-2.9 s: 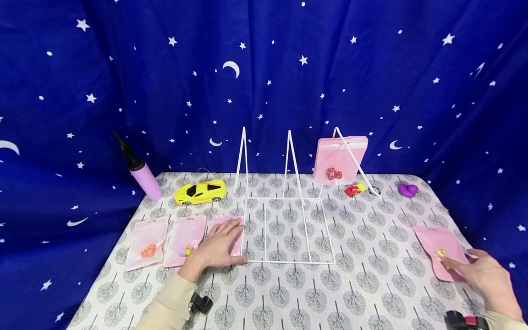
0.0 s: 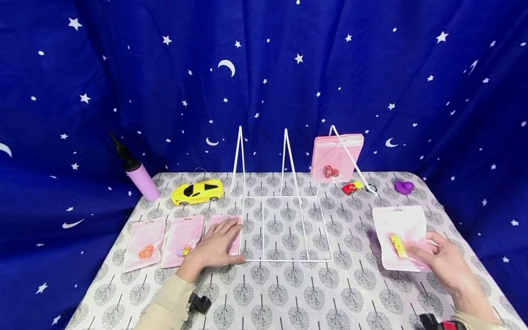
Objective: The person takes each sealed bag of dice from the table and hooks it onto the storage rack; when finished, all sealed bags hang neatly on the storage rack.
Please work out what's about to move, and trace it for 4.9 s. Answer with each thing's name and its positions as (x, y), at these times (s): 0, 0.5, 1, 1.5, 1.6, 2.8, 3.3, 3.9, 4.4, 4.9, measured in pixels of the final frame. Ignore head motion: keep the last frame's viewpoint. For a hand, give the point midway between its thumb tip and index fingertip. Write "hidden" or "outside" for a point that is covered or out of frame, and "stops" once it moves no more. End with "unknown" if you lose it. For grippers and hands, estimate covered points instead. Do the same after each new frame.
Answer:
pink bag of yellow dice: (402, 238) (382, 240) (361, 238) (341, 232) (336, 232) (309, 239) (305, 237) (304, 233) (306, 231) (303, 221)
right hand: (419, 244) (399, 245) (379, 243) (361, 238) (356, 237) (333, 241) (332, 242) (332, 240) (332, 237) (328, 225)

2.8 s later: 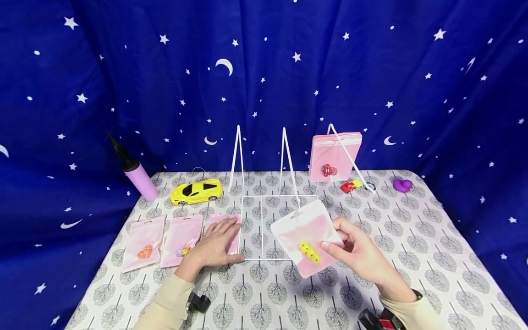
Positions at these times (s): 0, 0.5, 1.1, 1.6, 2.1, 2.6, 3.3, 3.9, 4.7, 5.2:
pink bag of yellow dice: (307, 237) (303, 236) (303, 232) (304, 229) (302, 220) (298, 203) (295, 190) (293, 178) (289, 166) (286, 164)
right hand: (331, 240) (330, 240) (330, 238) (331, 235) (326, 224) (321, 209) (315, 196) (313, 184) (306, 173) (305, 171)

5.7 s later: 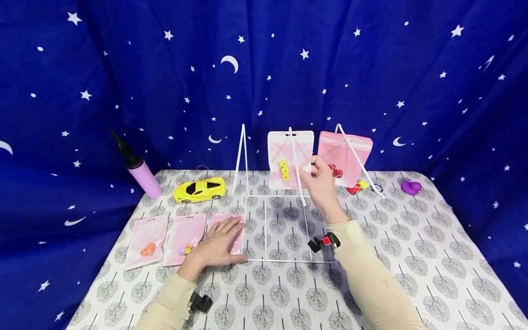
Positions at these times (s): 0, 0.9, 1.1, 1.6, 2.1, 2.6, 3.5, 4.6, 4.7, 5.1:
right hand: (309, 168) (308, 186) (310, 192) (321, 213) (332, 237) (338, 244) (338, 244) unknown

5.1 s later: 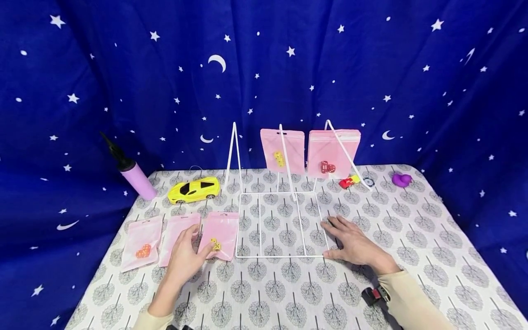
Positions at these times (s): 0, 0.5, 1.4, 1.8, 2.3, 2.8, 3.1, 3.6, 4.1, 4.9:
pink bag of yellow dice: (219, 236) (219, 236) (221, 235) (219, 236) (221, 232) (233, 231) (241, 234) (254, 235) (265, 240) (284, 240)
left hand: (214, 234) (213, 235) (219, 239) (217, 236) (222, 236) (236, 240) (245, 242) (255, 245) (267, 250) (285, 249)

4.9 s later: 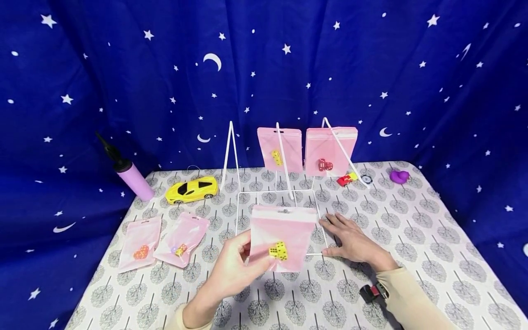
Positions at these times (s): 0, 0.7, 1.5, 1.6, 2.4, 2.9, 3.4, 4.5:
pink bag of yellow dice: (281, 239) (288, 235) (289, 227) (290, 225) (286, 207) (283, 194) (283, 184) (280, 167)
left hand: (283, 248) (290, 244) (292, 239) (293, 238) (289, 218) (286, 204) (287, 193) (285, 176)

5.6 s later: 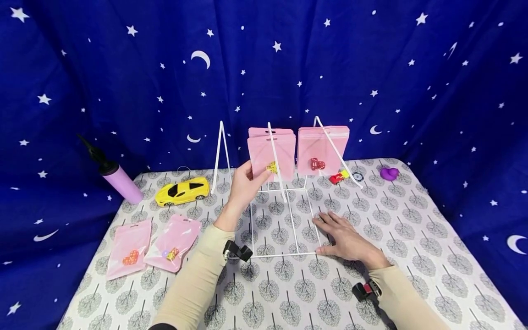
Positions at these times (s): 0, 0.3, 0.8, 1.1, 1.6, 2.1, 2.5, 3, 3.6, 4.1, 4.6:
left hand: (277, 168) (276, 171) (270, 183) (261, 190) (244, 203) (226, 210) (210, 217) (196, 222) (181, 231) (175, 234) (174, 237)

